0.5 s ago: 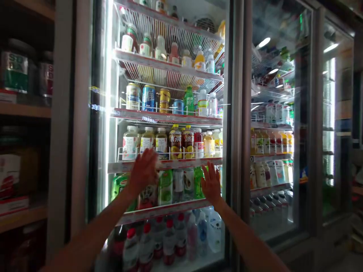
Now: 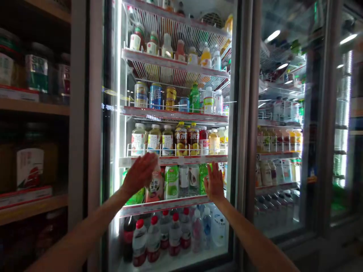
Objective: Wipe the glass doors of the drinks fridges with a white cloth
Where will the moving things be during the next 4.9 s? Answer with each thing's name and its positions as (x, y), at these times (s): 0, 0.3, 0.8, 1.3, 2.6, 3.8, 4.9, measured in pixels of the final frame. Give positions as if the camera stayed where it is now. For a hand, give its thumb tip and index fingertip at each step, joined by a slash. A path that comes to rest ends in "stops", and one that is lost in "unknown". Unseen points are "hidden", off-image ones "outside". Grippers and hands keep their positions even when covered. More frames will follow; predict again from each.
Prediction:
white cloth: (154, 167) (170, 191) (159, 174) (173, 179) (162, 178) (229, 196) (165, 184)
left hand: (153, 171)/(161, 162) (165, 197)/(174, 188) (151, 187)/(162, 179) (171, 180)/(180, 168) (119, 235)/(123, 216) (160, 233)/(166, 216) unknown
right hand: (206, 177)/(209, 165) (204, 178)/(208, 166) (206, 180)/(208, 167) (172, 187)/(176, 171) (163, 200)/(154, 192) (231, 209)/(230, 193) (168, 200)/(163, 189)

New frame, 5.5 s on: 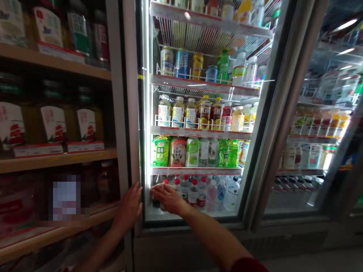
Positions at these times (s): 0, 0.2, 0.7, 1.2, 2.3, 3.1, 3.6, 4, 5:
white cloth: (155, 193) (165, 165) (200, 185) (218, 193) (203, 163) (187, 159) (211, 137) (244, 121) (242, 114)
left hand: (139, 201)/(143, 188) (140, 202)/(145, 189) (176, 200)/(182, 187) (189, 203)/(195, 191) (166, 204)/(170, 190) (153, 191)/(157, 179) (159, 177)/(162, 166) (165, 158)/(165, 147) unknown
right hand: (159, 194)/(150, 187) (169, 183)/(160, 175) (207, 190)/(199, 180) (223, 196)/(216, 185) (205, 179)/(199, 170) (193, 173)/(183, 168) (208, 148)/(206, 136) (229, 135)/(231, 123) (234, 122)/(243, 111)

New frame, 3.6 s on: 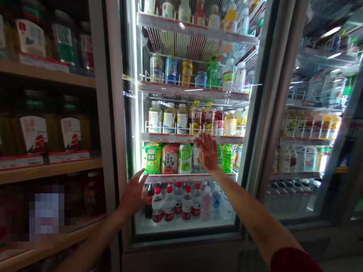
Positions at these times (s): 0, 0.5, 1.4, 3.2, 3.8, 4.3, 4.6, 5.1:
white cloth: (200, 144) (232, 126) (230, 120) hidden hidden (159, 77) (216, 136) (230, 133)
left hand: (146, 187)/(149, 175) (152, 167)/(152, 155) unknown
right hand: (198, 155)/(194, 143) (218, 141)/(219, 129) (222, 127)/(231, 117) (218, 152)/(218, 136) (229, 153)/(226, 138) (221, 140)/(223, 126) (222, 141)/(226, 129) (245, 151)/(251, 139)

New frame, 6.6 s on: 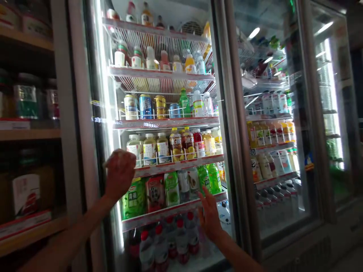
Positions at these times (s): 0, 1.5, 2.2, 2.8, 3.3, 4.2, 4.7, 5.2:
white cloth: hidden (194, 182) (202, 186) (179, 182) (192, 190) (197, 197) (206, 207) (206, 216)
right hand: (202, 208)/(197, 194) (208, 207)/(206, 190) (200, 192)/(203, 178) (184, 195)/(175, 186) (195, 202)/(187, 192) (197, 209)/(191, 199) (204, 215)/(199, 202) (202, 225)/(199, 211)

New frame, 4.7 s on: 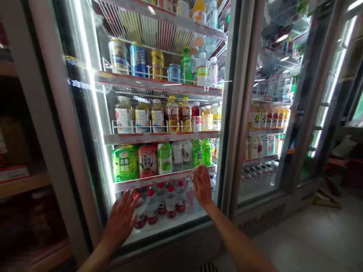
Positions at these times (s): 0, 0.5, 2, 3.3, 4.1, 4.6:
white cloth: (198, 175) (197, 182) (167, 165) (191, 102) (140, 87) (159, 93)
left hand: (135, 210)/(140, 195) (122, 222)/(123, 204) (108, 229)/(112, 211) (116, 113)/(108, 98) (116, 116)/(107, 98) (117, 120)/(109, 101)
right hand: (195, 181)/(192, 170) (191, 189)/(191, 178) (164, 177)/(159, 165) (188, 112)/(184, 98) (157, 100)/(138, 87) (164, 105)/(150, 92)

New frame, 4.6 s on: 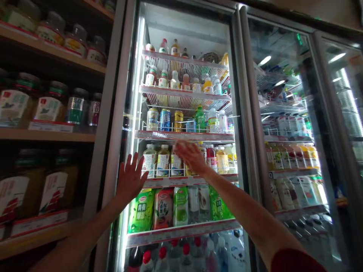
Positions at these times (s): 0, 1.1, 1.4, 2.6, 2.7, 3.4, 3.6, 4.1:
white cloth: (181, 148) (139, 188) (161, 179) (173, 219) (175, 198) (150, 239) (170, 235) (200, 239)
left hand: (146, 171)/(143, 156) outside/(136, 257) (118, 260)/(124, 240) (144, 266)/(150, 243) (145, 261)/(150, 239) outside/(126, 252) outside/(150, 247) (183, 263)/(190, 243)
right hand: (184, 157)/(174, 149) (148, 200)/(133, 193) (161, 198)/(152, 188) (174, 241)/(164, 230) (173, 228)/(166, 213) (157, 253)/(143, 242) (175, 250)/(164, 235) (205, 250)/(194, 236)

